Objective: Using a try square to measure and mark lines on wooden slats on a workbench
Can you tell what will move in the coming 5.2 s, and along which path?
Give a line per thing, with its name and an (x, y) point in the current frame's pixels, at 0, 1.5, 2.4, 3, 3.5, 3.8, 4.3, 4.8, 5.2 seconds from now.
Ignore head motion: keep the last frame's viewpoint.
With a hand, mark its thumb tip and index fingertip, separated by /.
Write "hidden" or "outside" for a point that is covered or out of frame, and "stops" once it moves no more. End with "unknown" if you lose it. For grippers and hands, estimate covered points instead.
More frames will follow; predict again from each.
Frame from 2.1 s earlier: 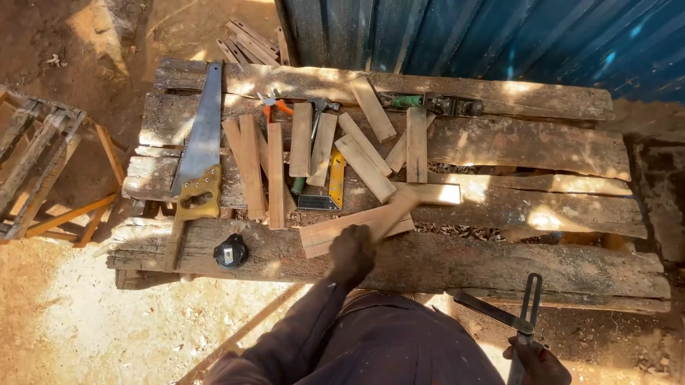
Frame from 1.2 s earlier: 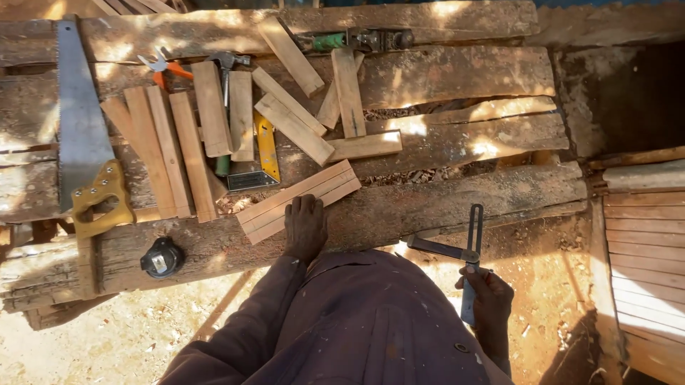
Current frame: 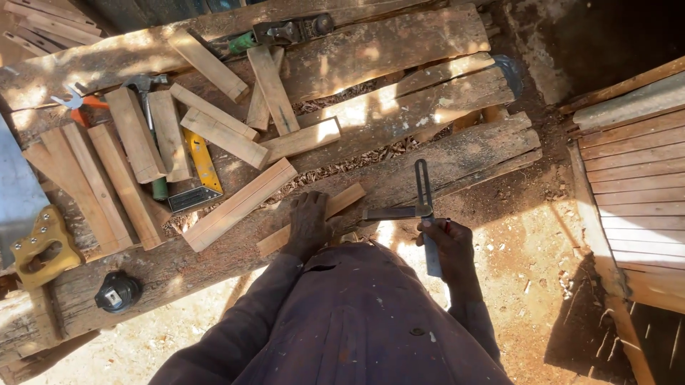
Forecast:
sliding bevel square: (425, 211) (361, 213) (360, 212) (354, 206) (352, 205) (353, 205) (355, 206) (354, 207) (426, 209)
left hand: (340, 221)/(328, 200) (352, 227)/(355, 200) (351, 219)/(354, 198) (348, 219)/(353, 199) (349, 220)/(352, 197) (350, 219)/(353, 196) (350, 219)/(354, 197) (356, 218)/(356, 197) (329, 226)/(319, 205)
right hand: (420, 222)/(418, 230) (360, 222)/(362, 224) (357, 218)/(360, 217) (377, 208)/(379, 206) (347, 170)/(354, 163) (362, 182)/(361, 188) (367, 194)/(365, 194) (359, 218)/(364, 221) (426, 226)/(426, 225)

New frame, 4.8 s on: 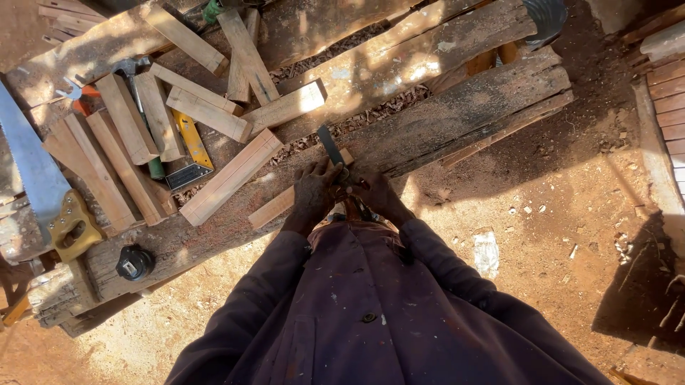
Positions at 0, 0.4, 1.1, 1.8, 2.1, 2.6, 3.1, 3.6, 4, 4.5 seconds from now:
sliding bevel square: (342, 174) (412, 172) (394, 184) (330, 166) (329, 153) (331, 153) (331, 151) (333, 153) (328, 146) (327, 145)
red pencil: hidden hidden hidden hidden (367, 171) (371, 168) (369, 166) (376, 165) (373, 166) (355, 149)
left hand: (344, 185)/(343, 163) (320, 195)/(307, 174) (322, 184)/(319, 174) (327, 174)/(321, 162) (321, 159)/(314, 147) (323, 167)/(331, 151) (323, 166)/(330, 150) (324, 167)/(331, 150) (324, 167)/(331, 152) (327, 163)/(330, 149)
right hand: (349, 185)/(356, 188) (411, 190)/(413, 189) (391, 203)/(393, 201) (346, 183)/(346, 185) (348, 171)/(347, 176) (351, 168)/(350, 172) (349, 167)/(346, 171) (359, 163)/(358, 167) (382, 131)/(364, 152) (347, 147)/(346, 142)

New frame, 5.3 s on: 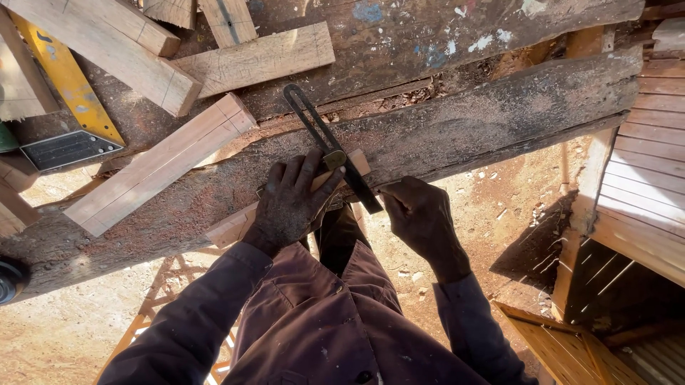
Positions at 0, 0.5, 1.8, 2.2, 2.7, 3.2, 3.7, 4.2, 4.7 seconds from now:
sliding bevel square: (337, 159) (339, 161) (444, 268) (472, 250) (415, 223) (374, 192) (369, 186) (371, 189) (374, 192)
red pencil: (382, 194) (396, 212) hidden hidden hidden hidden hidden hidden hidden
reddish wooden slat: (288, 199) (288, 201) (289, 213) (290, 222) (297, 187) (314, 200) stops
left hand: (331, 191)/(341, 167) (334, 192)/(344, 170) (330, 206)/(354, 223) (298, 216)/(303, 231) (306, 199)/(316, 163) (355, 208)/(372, 181) (364, 205)/(372, 178) (357, 205)/(370, 177) (358, 204)/(371, 177)
right hand: (386, 193)/(378, 195) (396, 209)/(390, 208) (433, 273)/(437, 261) (463, 253)/(470, 245) (404, 222)/(405, 217) (358, 191)/(361, 186) (347, 176)/(352, 174) (353, 183)/(360, 188) (361, 191)/(368, 197)

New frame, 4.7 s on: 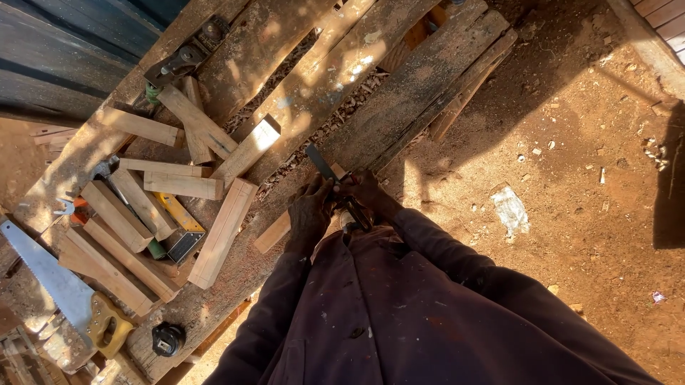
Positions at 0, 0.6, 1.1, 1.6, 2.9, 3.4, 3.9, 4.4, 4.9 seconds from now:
sliding bevel square: (338, 187) (337, 187) (337, 188) (340, 188) (338, 188) (364, 177) (404, 171) (352, 189) (314, 182)
reddish wooden slat: (300, 209) (299, 208) (299, 208) (299, 208) (298, 209) (296, 210) (307, 206) (295, 210) (287, 200)
left hand: (335, 201)/(332, 180) (337, 199)/(333, 179) (334, 203)/(333, 179) (335, 203)/(335, 178) (335, 203)/(333, 177) (322, 204)/(301, 191) (318, 212)/(308, 213) (352, 204)/(339, 176) (317, 184)/(310, 178)
right hand: (327, 190)/(334, 192) (328, 188)/(332, 191) (336, 188)/(336, 188) (337, 157)/(350, 173) (351, 179)/(364, 189) (370, 196)/(370, 192) (409, 192)/(408, 189) (361, 207)/(364, 206) (342, 194)/(343, 197)

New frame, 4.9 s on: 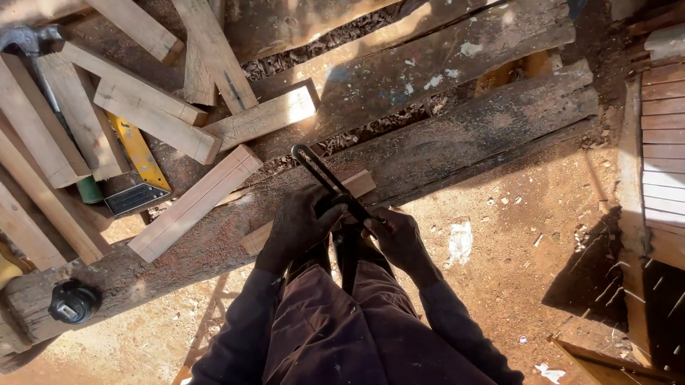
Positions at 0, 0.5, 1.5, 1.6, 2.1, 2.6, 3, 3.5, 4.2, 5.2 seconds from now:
sliding bevel square: (342, 198) (346, 174) (347, 173) (346, 173) (347, 173) (347, 173) (346, 173) (348, 177) (439, 270) (413, 269)
red pencil: hidden hidden (387, 198) (386, 198) (400, 196) (383, 191) (379, 187) (405, 204) (466, 266) hidden
reddish wooden slat: (308, 213) (304, 200) (307, 195) (307, 195) (308, 200) (309, 203) (307, 204) (309, 215) (292, 241) (8, 184)
left hand: (351, 209)/(342, 194) (345, 200)/(350, 177) (339, 195)/(351, 176) (340, 195)/(351, 176) (340, 199)/(351, 179) (341, 197)/(353, 179) (342, 198)/(351, 179) (345, 205)/(351, 184) (411, 291)/(425, 264) (49, 201)/(33, 205)
right hand: (367, 222)/(365, 226) (365, 198)/(362, 204) (364, 195)/(360, 203) (363, 196)/(360, 203) (415, 170)/(391, 184) (371, 184)/(362, 179) (371, 181)/(359, 179) (411, 216)/(407, 206) (432, 276)/(431, 268) (406, 271)/(411, 262)

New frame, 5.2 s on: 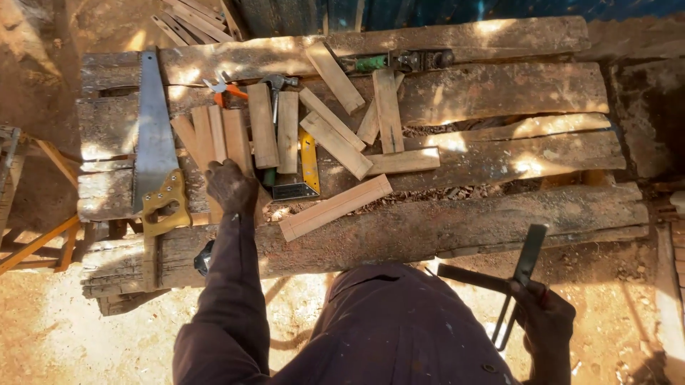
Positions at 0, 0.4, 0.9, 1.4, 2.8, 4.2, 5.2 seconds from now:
sliding bevel square: (518, 288) (514, 298) (515, 303) (523, 292) (462, 246) (465, 244) (460, 241)
reddish wooden slat: (338, 213) (336, 213) (338, 220) (361, 231) (415, 243) (410, 242) (406, 245)
left hand: (252, 174)/(239, 174) (351, 213)/(344, 201) (363, 227)/(355, 217) (387, 234)/(377, 217) (454, 256)/(461, 232) stops
right hand: (513, 287)/(515, 282) (511, 295)/(511, 290) (512, 299)/(512, 295) (519, 288)/(521, 289) (457, 248)/(456, 248) (481, 242)/(476, 244) (472, 229)/(470, 234)

